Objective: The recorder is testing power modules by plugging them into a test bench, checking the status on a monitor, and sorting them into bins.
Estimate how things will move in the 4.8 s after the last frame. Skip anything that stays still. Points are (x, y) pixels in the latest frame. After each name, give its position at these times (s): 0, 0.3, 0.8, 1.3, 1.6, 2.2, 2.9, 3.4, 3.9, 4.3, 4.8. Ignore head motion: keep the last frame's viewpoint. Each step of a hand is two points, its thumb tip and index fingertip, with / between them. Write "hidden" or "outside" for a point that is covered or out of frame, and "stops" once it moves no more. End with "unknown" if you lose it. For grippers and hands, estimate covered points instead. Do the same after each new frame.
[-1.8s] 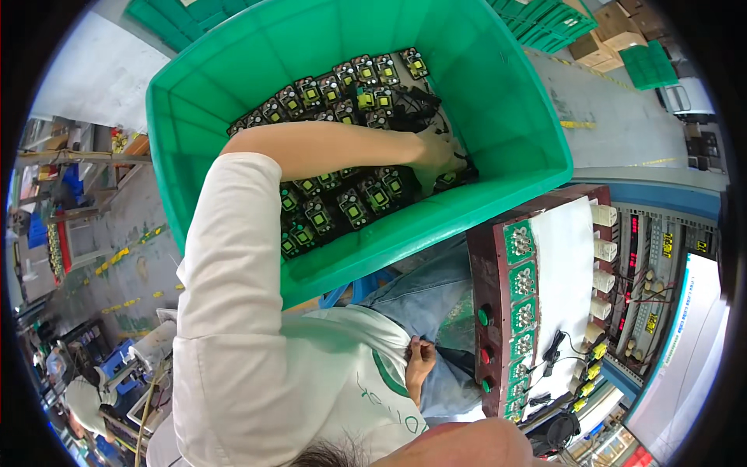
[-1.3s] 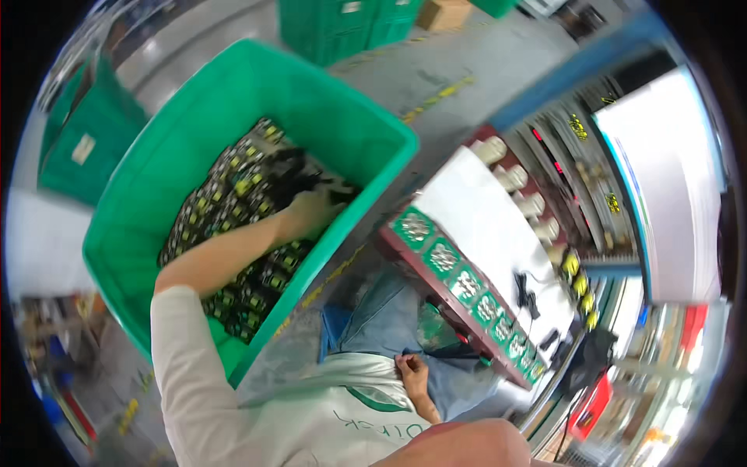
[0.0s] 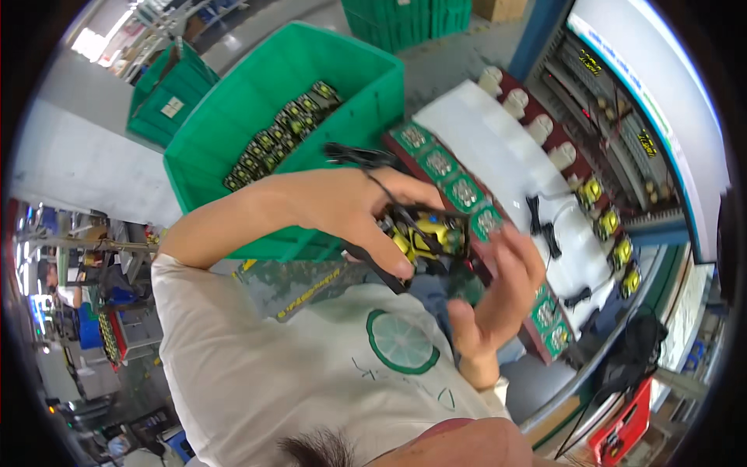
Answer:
yellow and black power module with cable: (434, 233) (423, 276) (390, 275) (397, 294) (406, 294) (434, 331) (424, 330) (420, 330) (405, 337) (402, 336) (396, 336)
yellow and black power module with cable: (399, 248) (396, 290) (368, 300) (387, 305) (397, 304) (446, 321) (438, 329) (435, 328) (418, 326) (416, 324) (409, 323)
yellow and black power module with cable: hidden hidden hidden hidden hidden hidden (334, 107) (263, 46) (247, 88) (239, 118) (261, 130)
left hand: (394, 259)/(437, 211) (396, 314)/(422, 285) (384, 286)/(389, 277) (385, 320)/(409, 286) (407, 328)/(419, 259) (309, 98)/(316, 103) (340, 115)/(328, 105) (244, 31)/(265, 24) unknown
right hand: (447, 288)/(482, 245) (429, 292)/(442, 260) (424, 294)/(429, 281) (409, 303)/(409, 299) (421, 301)/(410, 287) (443, 364)/(420, 339) (423, 367)/(409, 337) (417, 366)/(404, 338) (404, 362)/(395, 335) (405, 361)/(396, 334) (397, 360)/(391, 332)

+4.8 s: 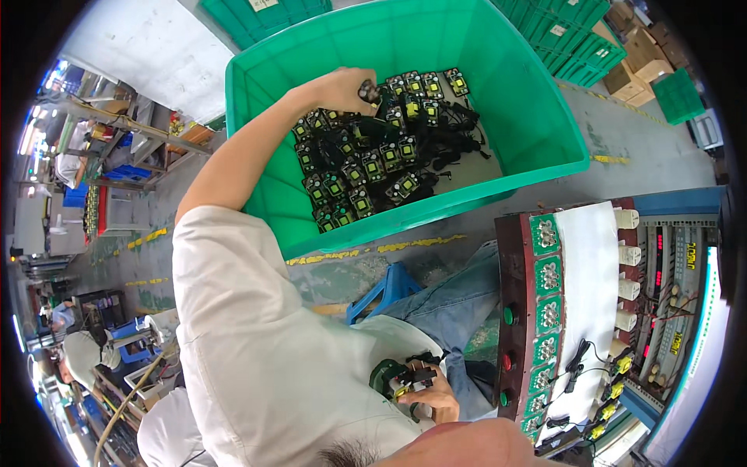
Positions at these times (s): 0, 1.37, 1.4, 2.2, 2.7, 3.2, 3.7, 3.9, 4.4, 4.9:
yellow and black power module with cable: (405, 382) (393, 364) (393, 365) (394, 361) (398, 363) (399, 359) (415, 363) (427, 369) (506, 383) (539, 369)
yellow and black power module with cable: (423, 376) (416, 362) (416, 363) (417, 360) (420, 363) (420, 359) (435, 363) (446, 369) (507, 394) (531, 388)
yellow and black power module with cable: (369, 92) (364, 80) (360, 83) hidden hidden (372, 68) outside (473, 385) (506, 355) (528, 340)
yellow and black power module with cable: hidden hidden hidden hidden (392, 99) (393, 79) hidden (545, 434) (527, 378) (563, 364)
left hand: (379, 114)/(364, 107) (393, 73)/(385, 79) (389, 76)/(380, 80) (378, 97)/(367, 102) (393, 91)/(382, 94) (390, 70)/(377, 62) unknown
right hand: (396, 405)/(401, 375) (392, 386)/(397, 361) (392, 387)/(396, 362) (389, 381)/(394, 360) (391, 380)/(398, 360) (393, 379)/(400, 358) (405, 381)/(414, 353) (413, 386)/(428, 358) (482, 393)/(508, 362) (511, 376)/(536, 359)

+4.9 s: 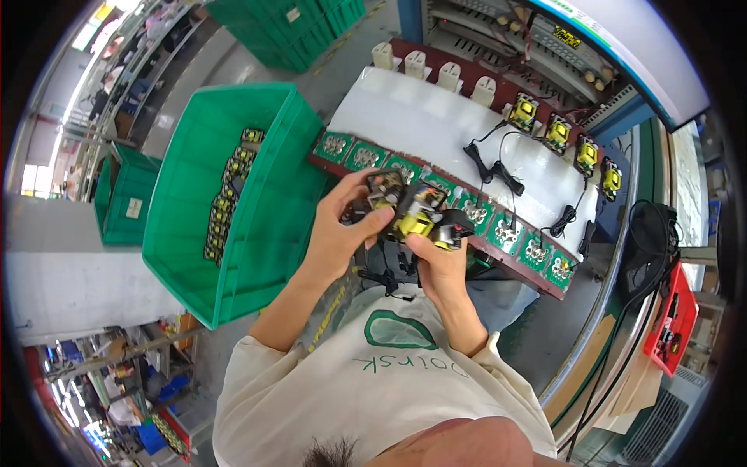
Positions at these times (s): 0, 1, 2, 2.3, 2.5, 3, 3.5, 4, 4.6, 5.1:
yellow and black power module with cable: (418, 212) (423, 218) (460, 67) (448, 70) stops
yellow and black power module with cable: (451, 230) (447, 232) (492, 82) (482, 84) (478, 85) (521, 80) (503, 86) (499, 88) (482, 87) (482, 87)
yellow and black power module with cable: (360, 210) (368, 67) (348, 57) (357, 66) (360, 69) (386, 43) (387, 49) (374, 51) stops
yellow and black power module with cable: (385, 189) (403, 56) (409, 61) stops
left hand: (391, 217)/(381, 173) (397, 47)/(401, 49) (361, 52)/(353, 53) (370, 59)/(367, 66) (371, 60)/(372, 66) (394, 48)/(388, 50) (398, 43)/(389, 39) (427, 152)/(410, 145) (394, 173)/(394, 163) (406, 158)/(412, 153)
right hand: (407, 242)/(424, 209) (414, 238)/(423, 226) (473, 65)/(471, 76) (464, 67)/(467, 75) (460, 67)/(465, 77) (504, 63)/(513, 82) (508, 69)/(501, 82) (494, 70)/(485, 85) (449, 169)/(451, 165) (455, 187)/(453, 181)

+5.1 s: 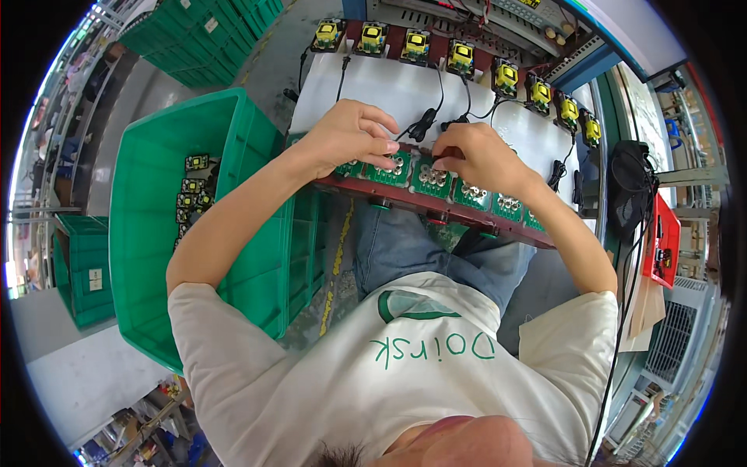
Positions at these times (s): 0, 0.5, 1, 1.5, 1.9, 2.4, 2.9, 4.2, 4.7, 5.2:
left hand: (392, 146)/(395, 139) (398, 149)/(398, 140) (386, 116)/(385, 107) (386, 121)/(385, 112) (386, 153)/(384, 146) (391, 156)/(388, 148) (316, 115)/(313, 114) (289, 91)/(282, 80) (303, 145)/(289, 109) (294, 180)/(296, 162)
right hand: (446, 166)/(443, 160) (447, 172)/(444, 163) (483, 69)/(470, 29) (483, 80)/(473, 31) (489, 194)/(484, 152) (452, 262)/(448, 237) (438, 245)/(436, 234) (363, 130)/(352, 127) (360, 136)/(350, 136) (359, 137)/(351, 138)

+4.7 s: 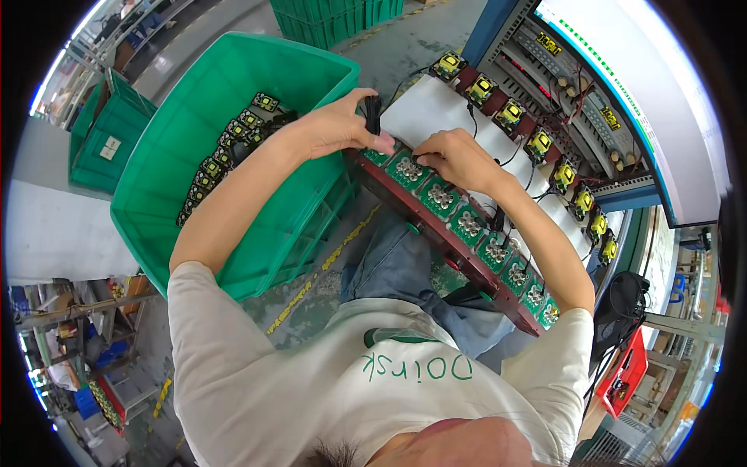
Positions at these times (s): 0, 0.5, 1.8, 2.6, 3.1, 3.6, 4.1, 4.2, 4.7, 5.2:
yellow and black power module with cable: (563, 175) (563, 175) (563, 175) (563, 175) (563, 175) (563, 175) (563, 175) (563, 175) (563, 175) (581, 161)
yellow and black power module with cable: (608, 249) (608, 249) (608, 249) (608, 249) (608, 249) (608, 249) (608, 249) (608, 249) (608, 249) (598, 219)
left hand: (386, 142)/(385, 106) (362, 166)/(367, 153) (376, 138)/(372, 136) (417, 158)/(402, 166) (497, 237)/(479, 230) (514, 234)/(497, 228) (538, 295)/(521, 278) (540, 291)/(523, 278) (590, 180)/(575, 153) (589, 173)/(572, 147)
right hand: (430, 162)/(421, 157) (428, 162)/(420, 160) (376, 285)/(373, 285) (364, 235)/(370, 251) (513, 264)/(521, 277) (569, 265)/(570, 284) (551, 307)/(551, 322) (551, 308)/(551, 323) (616, 258)/(610, 264) (588, 215)/(597, 215)

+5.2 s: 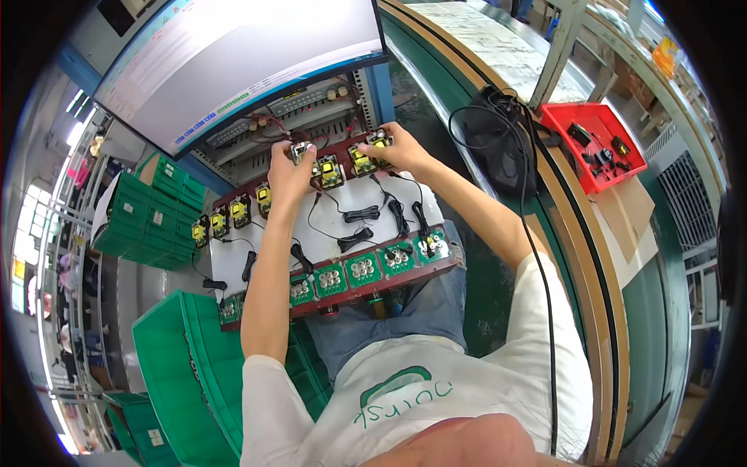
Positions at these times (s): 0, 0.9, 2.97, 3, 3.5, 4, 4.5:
yellow and black power module with cable: (302, 154) (365, 265) hidden hidden hidden hidden hidden
yellow and black power module with cable: (361, 159) (446, 286) hidden hidden hidden hidden hidden
yellow and black power module with cable: (379, 142) (471, 276) hidden hidden hidden hidden hidden
yellow and black power module with cable: hidden hidden hidden hidden (213, 370) (166, 376) (307, 375)
left hand: (314, 151)/(297, 151) (368, 290)/(384, 236) (328, 380)/(341, 382) (290, 380)/(305, 380) (214, 366)/(215, 371) (173, 376)/(160, 371) (198, 386)/(197, 378)
right hand: (366, 156)/(383, 136) (455, 295)/(453, 253) (442, 306)/(449, 285) (443, 312)/(446, 293) (399, 370)/(392, 363) (205, 356)/(216, 361) (317, 385)/(290, 370)

